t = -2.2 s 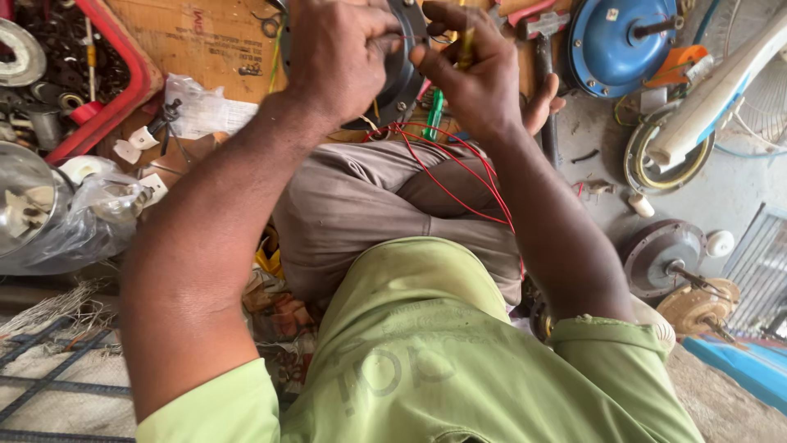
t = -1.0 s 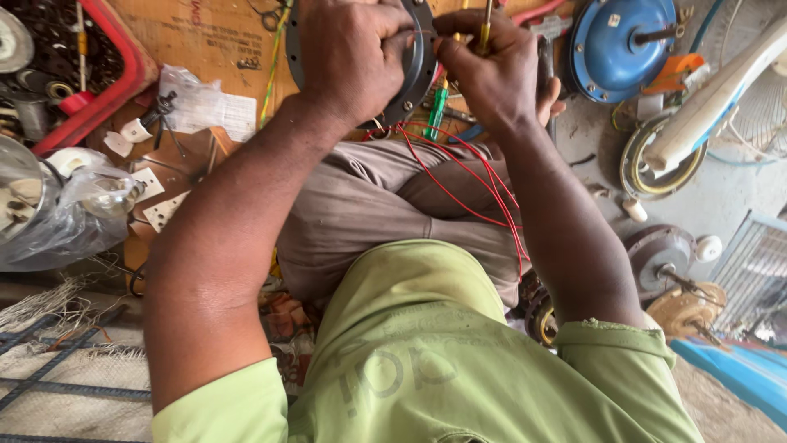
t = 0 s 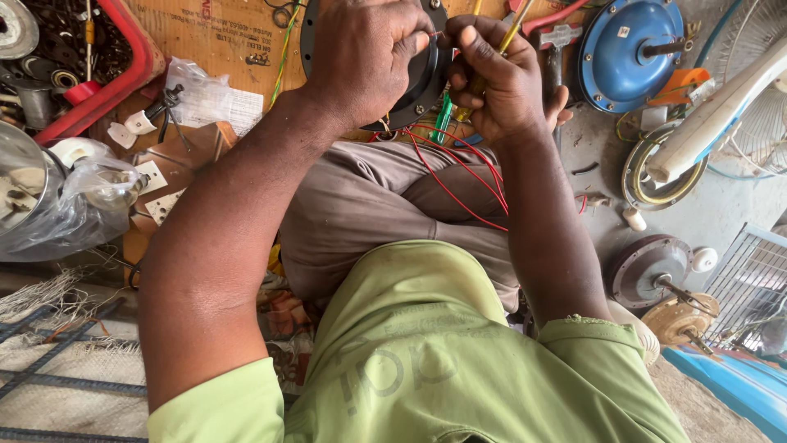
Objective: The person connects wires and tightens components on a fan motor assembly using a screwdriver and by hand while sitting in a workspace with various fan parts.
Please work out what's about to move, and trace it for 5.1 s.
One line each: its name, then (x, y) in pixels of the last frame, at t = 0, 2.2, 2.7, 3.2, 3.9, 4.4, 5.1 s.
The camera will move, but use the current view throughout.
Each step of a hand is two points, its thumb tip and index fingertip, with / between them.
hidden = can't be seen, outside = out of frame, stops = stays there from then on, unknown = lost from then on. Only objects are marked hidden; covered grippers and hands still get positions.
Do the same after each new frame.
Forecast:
black fan motor assembly: (403, 68) hidden (442, 151) (421, 209) (435, 234) (436, 236) (423, 240)
small yellow screwdriver: (502, 47) hidden (537, 117) (482, 194) (502, 249) (486, 237) (446, 222)

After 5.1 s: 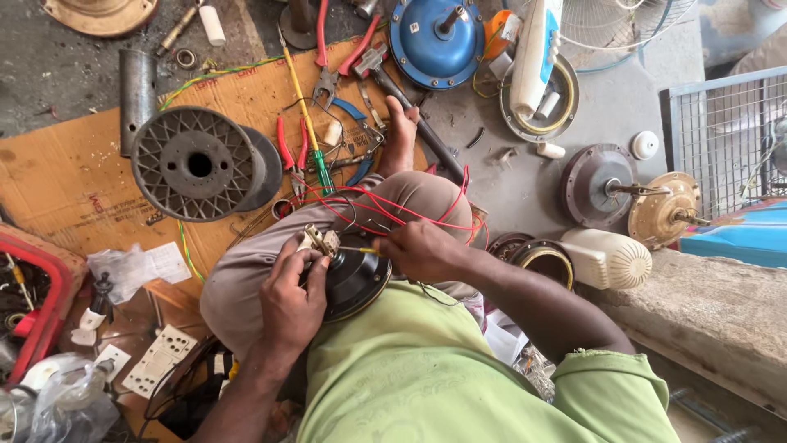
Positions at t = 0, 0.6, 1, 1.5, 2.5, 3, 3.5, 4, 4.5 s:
black fan motor assembly: (348, 277) (352, 272) (356, 270) (359, 258) (359, 264) (353, 269) (347, 274) stops
small yellow screwdriver: (366, 250) (369, 245) (386, 242) (380, 225) (378, 234) (378, 241) (381, 256) (377, 245) (359, 249)
left hand: (324, 261)/(316, 257) (325, 262)/(317, 256) (331, 261)/(319, 257) (339, 253)/(324, 247) (337, 250)/(322, 251) (332, 255)/(318, 255) (327, 256)/(321, 259) stops
right hand: (375, 252)/(383, 254) (395, 242)/(387, 232) (408, 241)/(414, 248) (392, 232)/(394, 214) (394, 233)/(396, 231) (387, 248)/(387, 229) (381, 269)/(378, 245) (374, 261)/(370, 238) (372, 249)/(389, 255)

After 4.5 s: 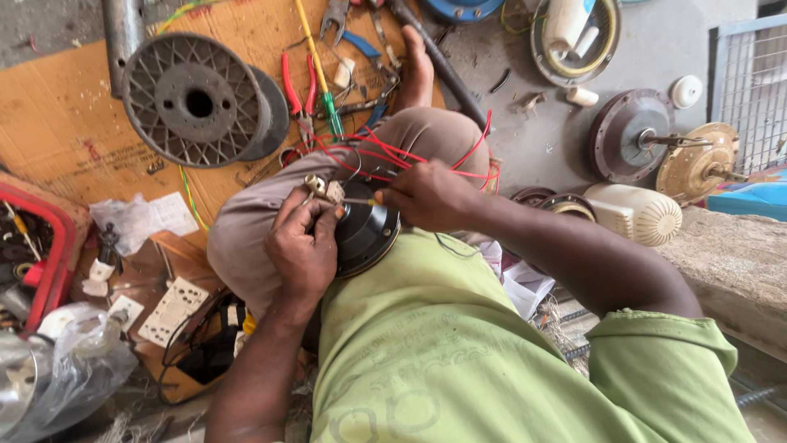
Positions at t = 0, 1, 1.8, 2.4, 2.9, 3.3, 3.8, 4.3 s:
black fan motor assembly: (359, 231) (366, 220) (366, 219) (356, 215) (351, 228) (359, 228) (341, 238) (366, 222)
small yellow screwdriver: (369, 202) (394, 193) (389, 190) (412, 161) (368, 182) (309, 206) (269, 221) (278, 211)
left hand: (334, 207)/(328, 209) (350, 203)/(338, 206) (348, 201)/(337, 204) (282, 230)/(282, 211) (318, 240)/(310, 234) (296, 230)/(308, 224) (282, 220)/(280, 209) (295, 199)/(294, 202)
right hand: (383, 203)/(400, 209) (396, 202)/(394, 184) (398, 199)/(394, 180) (402, 182)/(404, 156) (342, 212)/(343, 202) (325, 206)/(302, 197) (298, 221)/(295, 207) (318, 212)/(333, 188)

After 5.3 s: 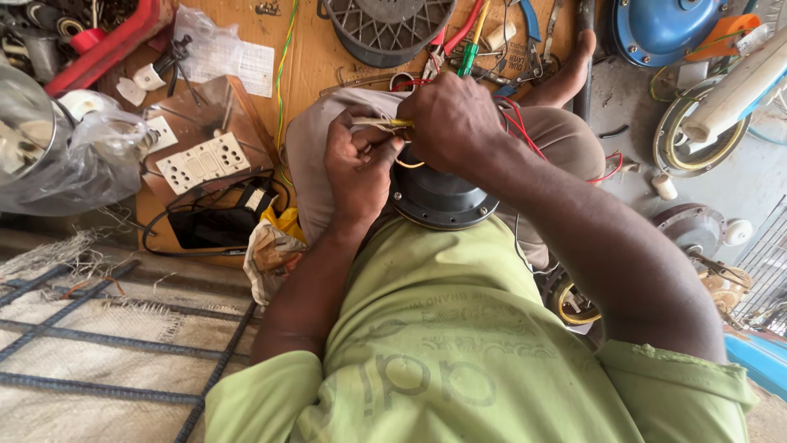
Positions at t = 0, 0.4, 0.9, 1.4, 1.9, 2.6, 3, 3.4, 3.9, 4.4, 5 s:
small yellow screwdriver: (393, 123) (420, 80) (481, 62) (504, 101) (453, 164) (505, 202) (498, 200) (492, 193) (527, 178) (499, 192) (504, 204)
left hand: (398, 139)/(370, 111) (408, 153)/(399, 124) (411, 133)/(408, 130) (416, 95)/(422, 80) (418, 127)/(424, 111) (454, 183)/(451, 183) (460, 191)/(454, 191) (437, 175)/(442, 179) (448, 177)/(443, 183) (439, 183)/(449, 181) (449, 180)/(458, 175)
right hand: (422, 136)/(415, 130) (409, 104)/(404, 89) (436, 72)/(435, 71) (520, 34)/(529, 40) (426, 182)/(424, 164) (466, 183)/(468, 172) (467, 190)/(472, 176) (466, 185)/(467, 175) (497, 166)/(495, 151) (464, 184)/(473, 177) (471, 193)/(474, 170)

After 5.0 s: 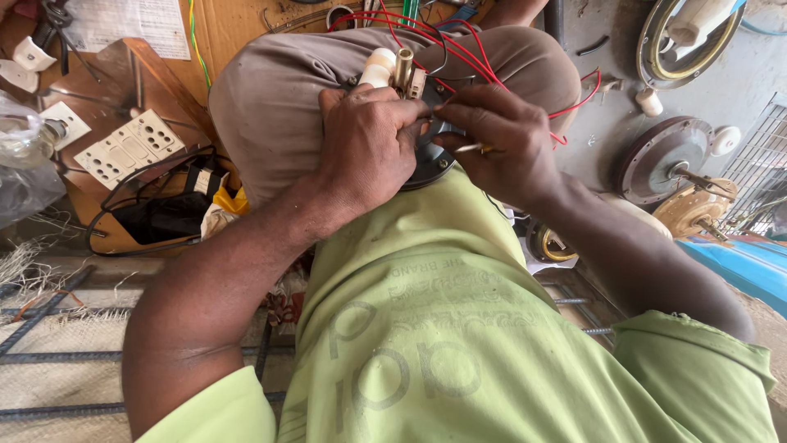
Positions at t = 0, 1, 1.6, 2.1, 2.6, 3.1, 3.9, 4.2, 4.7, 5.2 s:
black fan motor assembly: (421, 145) (413, 142) (407, 145) (402, 112) (399, 126) (389, 140) (395, 143) (398, 143) (405, 137) (416, 135)
small yellow screwdriver: (480, 148) (475, 103) (442, 110) hidden hidden hidden outside outside outside hidden
red-handled wire stripper: hidden hidden hidden hidden (532, 80) (532, 80) (532, 80) (535, 81) (693, 138) (603, 107)
left hand: (418, 125)/(428, 118) (413, 128)/(420, 113) (405, 123)/(412, 105) (403, 140)/(411, 123) (372, 138)/(379, 124) (359, 151)/(357, 141) (369, 153)/(367, 143) (371, 148)/(367, 138) (374, 140)/(378, 128) (394, 106)/(399, 87)
right hand: (444, 138)/(444, 110) (439, 127)/(435, 136) (431, 117)/(433, 137) unknown

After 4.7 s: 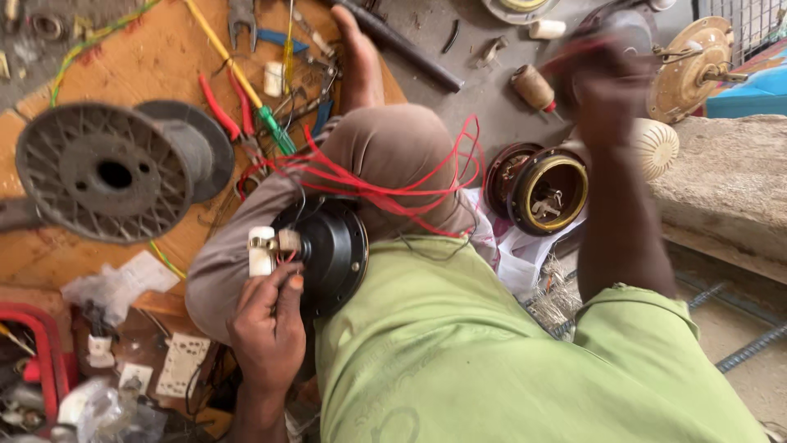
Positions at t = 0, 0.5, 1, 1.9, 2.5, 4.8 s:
red-handled wire stripper: (578, 55) (458, 109) (429, 118) (316, 206) (357, 71) (395, 186)
left hand: (296, 276)/(295, 263) (286, 249)/(281, 233) (285, 221)/(284, 210) (292, 220)/(284, 209) (284, 228)/(280, 215) (295, 247)/(290, 235)
right hand: (565, 49)/(564, 38) (489, 134)/(489, 120) (425, 172)/(404, 115) (368, 217)/(316, 164) (373, 117)/(360, 53) unknown

